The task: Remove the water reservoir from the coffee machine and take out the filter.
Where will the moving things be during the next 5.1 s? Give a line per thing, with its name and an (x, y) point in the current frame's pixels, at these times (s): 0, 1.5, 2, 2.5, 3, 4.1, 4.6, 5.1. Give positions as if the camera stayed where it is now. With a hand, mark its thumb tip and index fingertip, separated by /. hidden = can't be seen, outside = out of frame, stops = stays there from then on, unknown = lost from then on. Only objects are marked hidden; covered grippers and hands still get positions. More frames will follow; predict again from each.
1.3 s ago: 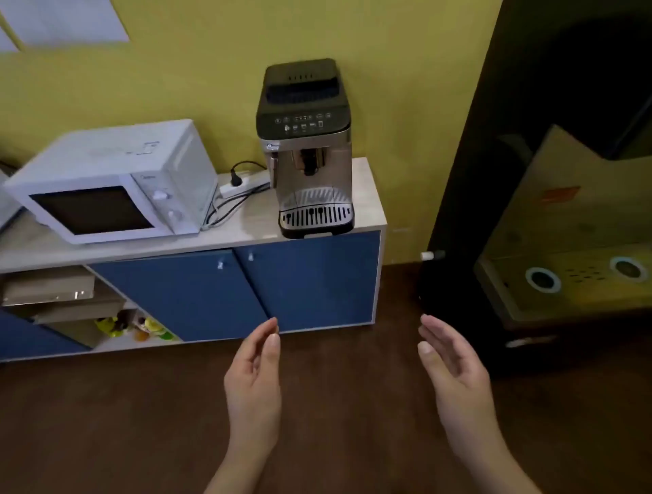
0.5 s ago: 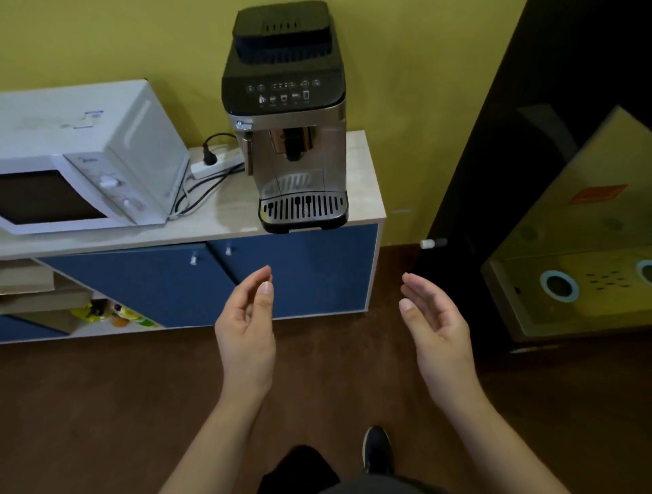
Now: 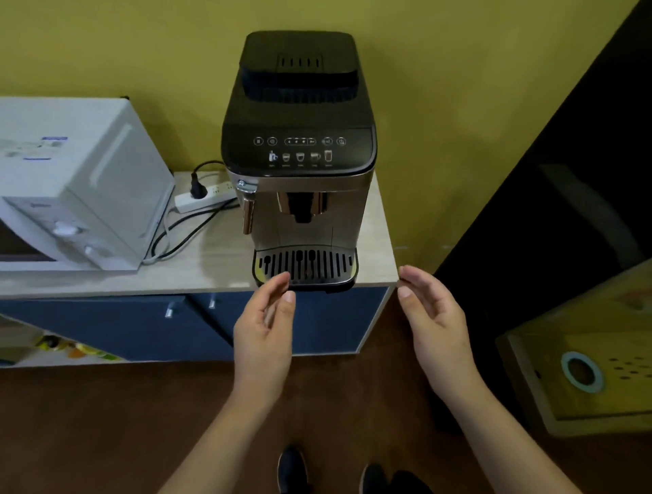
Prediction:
clear water reservoir with silver front: (348, 219) (354, 220) (360, 224) (354, 225) (355, 231) (377, 265) (418, 222) (387, 189)
long clear plastic filter lid: hidden hidden (350, 198) (352, 206) (354, 214) (382, 241) (430, 197) (393, 163)
left hand: (290, 295)/(285, 273) (356, 225)/(321, 205) (367, 231)/(335, 224) (373, 238)/(338, 232) (377, 245)/(338, 232) (423, 316)/(374, 285) (460, 271)/(411, 238) (418, 218)/(378, 193)
right hand: (402, 287)/(402, 264) (358, 189)/(357, 192) (364, 197)/(370, 220) (360, 202)/(363, 206) (358, 209)/(359, 214) (382, 260)/(382, 266) (428, 220)/(423, 227) (396, 186)/(389, 184)

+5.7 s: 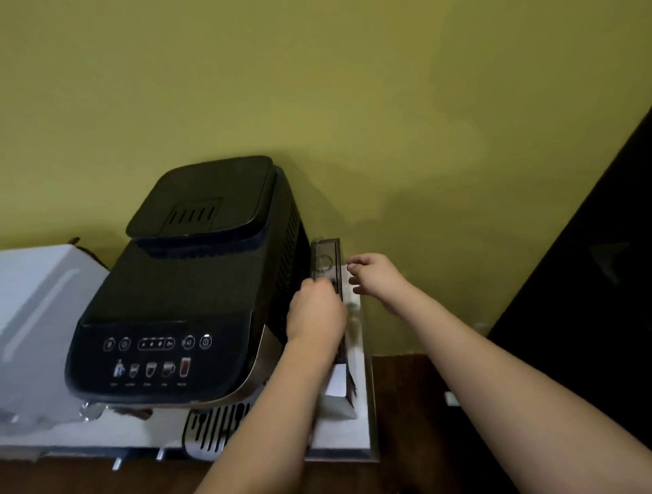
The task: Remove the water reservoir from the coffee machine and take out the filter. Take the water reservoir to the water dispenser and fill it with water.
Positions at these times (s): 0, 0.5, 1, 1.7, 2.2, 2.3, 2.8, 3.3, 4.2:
clear water reservoir with silver front: (339, 356) (339, 356) (339, 356) (339, 356) (339, 356) (339, 356) (339, 356) (330, 320) (362, 310)
long clear plastic filter lid: (327, 280) (330, 256) (54, 115) (7, 363) (142, 368) (144, 368) (118, 401) stops
left hand: (331, 294)/(326, 286) (330, 262)/(326, 269) (109, 163)/(120, 163) (18, 371)/(5, 381) (141, 379)/(144, 380) (143, 378)/(146, 380) (167, 453)/(161, 462) (334, 437)/(320, 374) (353, 377)/(319, 341)
right hand: (352, 268)/(347, 265) (344, 234)/(347, 250) (89, 83)/(75, 84) (20, 348)/(27, 340) (152, 380)/(131, 376) (152, 378)/(133, 375) (180, 478)/(180, 461) (374, 370)/(357, 334) (363, 345)/(333, 305)

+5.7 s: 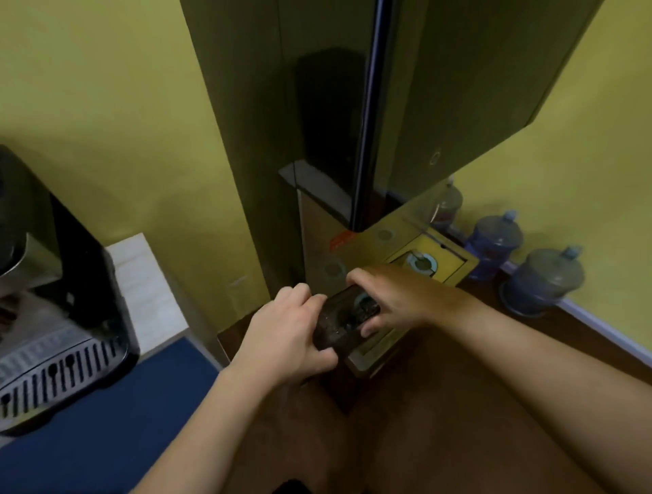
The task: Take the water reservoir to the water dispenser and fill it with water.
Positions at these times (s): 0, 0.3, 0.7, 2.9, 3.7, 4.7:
clear water reservoir with silver front: (351, 314) (369, 298) (380, 272) (349, 300) (454, 242) (450, 220)
left hand: (344, 344)/(332, 290) (356, 316)/(344, 269) (393, 285)/(350, 253) (427, 273)/(418, 246) (476, 260)/(442, 236) (463, 244)/(435, 229)
right hand: (361, 329)/(344, 283) (373, 311)/(355, 270) (398, 280)/(376, 244) (398, 307)/(390, 286) (477, 237)/(474, 230) (498, 201)/(483, 188)

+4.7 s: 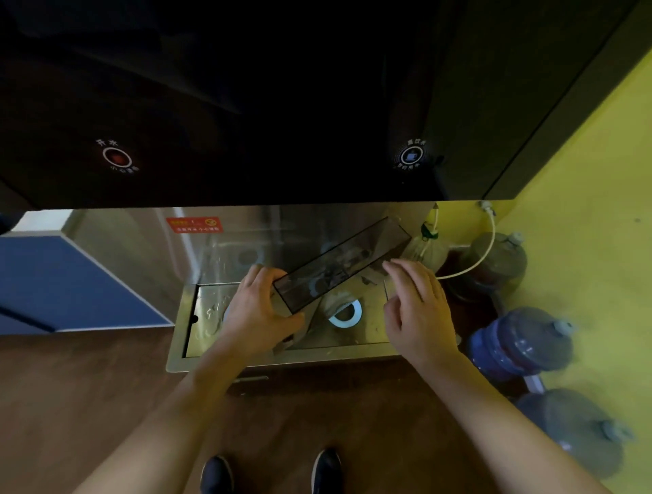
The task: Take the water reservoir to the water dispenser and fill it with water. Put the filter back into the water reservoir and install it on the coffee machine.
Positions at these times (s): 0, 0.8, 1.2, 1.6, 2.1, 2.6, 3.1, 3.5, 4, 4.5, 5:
clear water reservoir with silver front: (341, 277) (333, 258) (334, 258) (332, 259) (333, 259) (334, 259) (333, 260) (328, 265) (291, 292) (81, 347) outside
left hand: (305, 316)/(288, 275) (297, 291)/(276, 244) (298, 288)/(277, 244) (296, 290)/(276, 246) (299, 290)/(278, 246) (301, 289)/(278, 244) (300, 292)/(280, 249) (297, 297)/(277, 253) (242, 337)/(225, 291) outside outside
right hand: (396, 292)/(391, 261) (410, 235)/(426, 169) (407, 230)/(429, 158) (403, 230)/(428, 160) (406, 229)/(429, 160) (408, 227)/(431, 160) (409, 230)/(433, 160) (389, 250)/(387, 209) (286, 306)/(278, 243) (57, 359)/(49, 296) outside

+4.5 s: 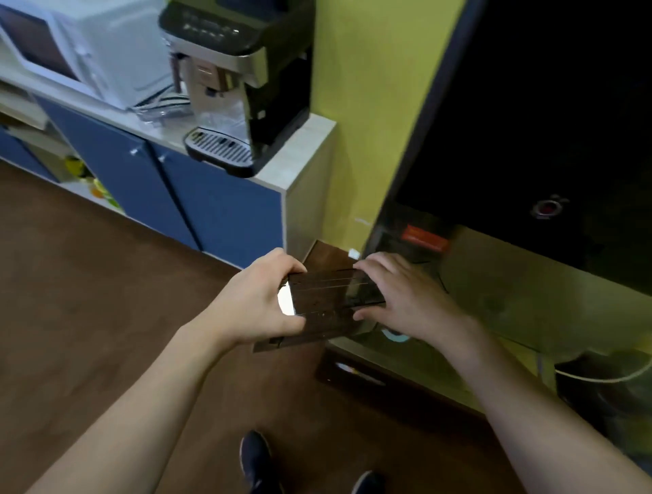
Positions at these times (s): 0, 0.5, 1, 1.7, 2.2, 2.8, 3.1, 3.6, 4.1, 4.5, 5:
clear water reservoir with silver front: (334, 304) (238, 207) (253, 120) (295, 111) (290, 105) (273, 131) stops
long clear plastic filter lid: (168, 110) (168, 110) (168, 110) (168, 110) (168, 110) (168, 110) (166, 103) (181, 127) (145, 83) outside outside
left hand: (306, 317)/(309, 279) (193, 223)/(188, 195) (225, 134)/(207, 111) (284, 123)/(268, 108) (286, 118)/(265, 101) (141, 86)/(139, 76) (125, 91)/(126, 82) (143, 119)/(139, 113) (101, 69)/(93, 68) outside outside
right hand: (351, 313)/(352, 261) (242, 219)/(237, 173) (263, 110)/(281, 116) (307, 99)/(304, 109) (305, 90)/(314, 93) (181, 95)/(179, 97) (154, 92)/(157, 94) (164, 106)/(170, 115) (128, 58)/(140, 68) outside outside

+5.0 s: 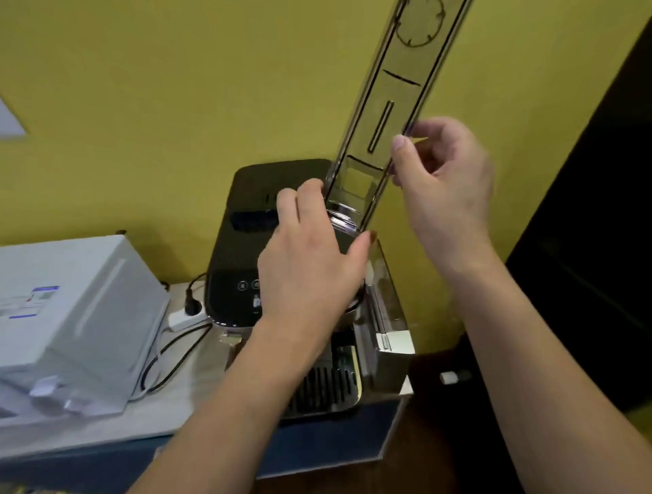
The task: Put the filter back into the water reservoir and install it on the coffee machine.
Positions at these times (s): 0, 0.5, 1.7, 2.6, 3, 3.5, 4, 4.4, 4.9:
clear water reservoir with silver front: (385, 321) (385, 321) (385, 321) (389, 295) (417, 328) (402, 443) (386, 432) (376, 426) (373, 424)
long clear plastic filter lid: (395, 97) (396, 260) (379, 279) (382, 281) (410, 308) (395, 402) (375, 399) (363, 388) (361, 375)
left hand: (373, 229)/(322, 181) (440, 301)/(397, 288) (415, 312)/(377, 310) (414, 325)/(378, 313) (438, 391)/(397, 365) outside outside outside/(365, 482) (408, 476)/(357, 461)
right hand: (396, 133)/(401, 130) (416, 262)/(416, 274) (394, 281)/(401, 287) (395, 284)/(406, 294) (429, 327)/(445, 344) (415, 437)/(433, 483) (397, 424)/(418, 456) (382, 410)/(402, 431) (380, 393)/(393, 414)

